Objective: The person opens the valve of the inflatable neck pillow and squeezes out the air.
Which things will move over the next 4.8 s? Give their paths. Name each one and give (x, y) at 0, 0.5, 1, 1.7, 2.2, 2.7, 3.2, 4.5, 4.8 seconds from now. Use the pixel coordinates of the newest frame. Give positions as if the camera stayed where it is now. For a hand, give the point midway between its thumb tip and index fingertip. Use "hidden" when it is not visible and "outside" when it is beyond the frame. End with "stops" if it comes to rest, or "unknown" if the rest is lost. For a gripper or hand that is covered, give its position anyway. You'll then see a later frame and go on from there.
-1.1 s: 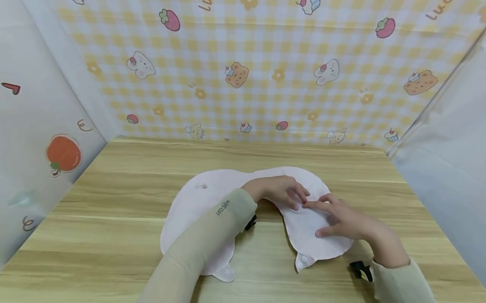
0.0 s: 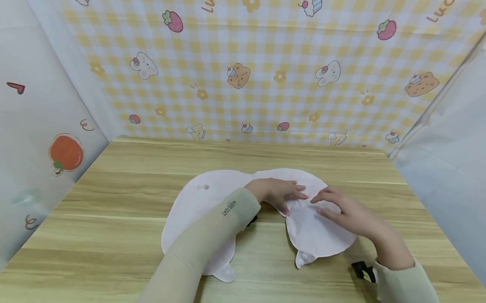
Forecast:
left hand: (298, 208) (297, 207) (290, 203) (292, 209) (290, 208) (290, 208) (282, 201) (274, 194) (269, 192)
right hand: (312, 210) (309, 209) (305, 214) (302, 212) (305, 213) (304, 211) (298, 211) (289, 194) (289, 193)

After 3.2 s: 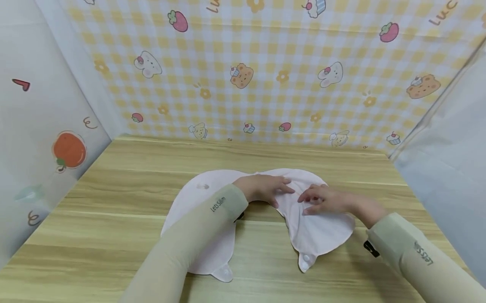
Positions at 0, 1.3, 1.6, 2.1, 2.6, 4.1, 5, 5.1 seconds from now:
left hand: (284, 200) (275, 193) (270, 191) (257, 192) (246, 191) (247, 192) (234, 193) (230, 193)
right hand: (300, 210) (290, 193) (290, 193) (290, 193) (289, 195) (267, 196) (260, 194) (259, 194)

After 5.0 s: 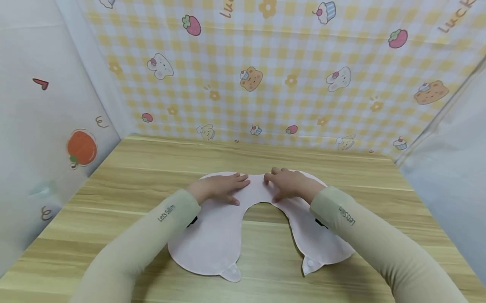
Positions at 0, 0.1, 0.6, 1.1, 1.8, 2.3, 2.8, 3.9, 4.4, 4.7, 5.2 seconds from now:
left hand: (242, 194) (237, 194) (225, 195) (221, 195) (216, 194) (205, 193) (185, 196) (183, 225) (184, 236) (185, 252) (181, 253)
right hand: (267, 195) (266, 195) (265, 193) (254, 195) (228, 201) (221, 198) (221, 202) (219, 215) (219, 234) (218, 259) (207, 255)

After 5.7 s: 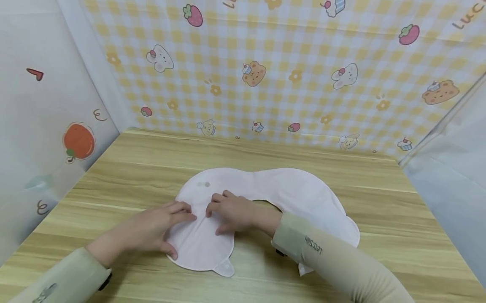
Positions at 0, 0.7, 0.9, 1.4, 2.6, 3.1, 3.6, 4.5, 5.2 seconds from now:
left hand: (184, 239) (186, 228) (189, 226) (198, 211) (199, 194) (223, 186) (212, 185) (209, 191) (220, 194)
right hand: (208, 227) (209, 208) (210, 205) (209, 201) (241, 183) (244, 178) (264, 184) (281, 193) (300, 188)

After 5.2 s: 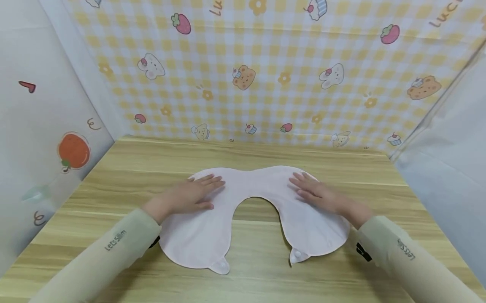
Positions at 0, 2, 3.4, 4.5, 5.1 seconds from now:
left hand: (215, 196) (173, 220) (172, 215) (185, 230) (186, 230)
right hand: (293, 187) (320, 205) (329, 216) (301, 226) (299, 227)

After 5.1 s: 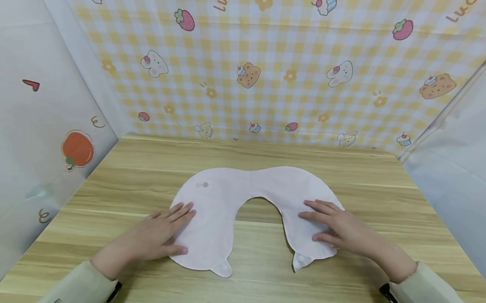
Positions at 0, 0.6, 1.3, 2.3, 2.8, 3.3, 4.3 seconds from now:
pink U-shaped inflatable neck pillow: (256, 184) (257, 183) (260, 178) (263, 169) (265, 163) (267, 160) (269, 158)
left hand: (189, 231) (192, 226) (195, 216) (201, 203) (205, 194) (208, 188) (207, 188)
right hand: (304, 230) (305, 227) (307, 223) (307, 208) (308, 200) (308, 196) (306, 190)

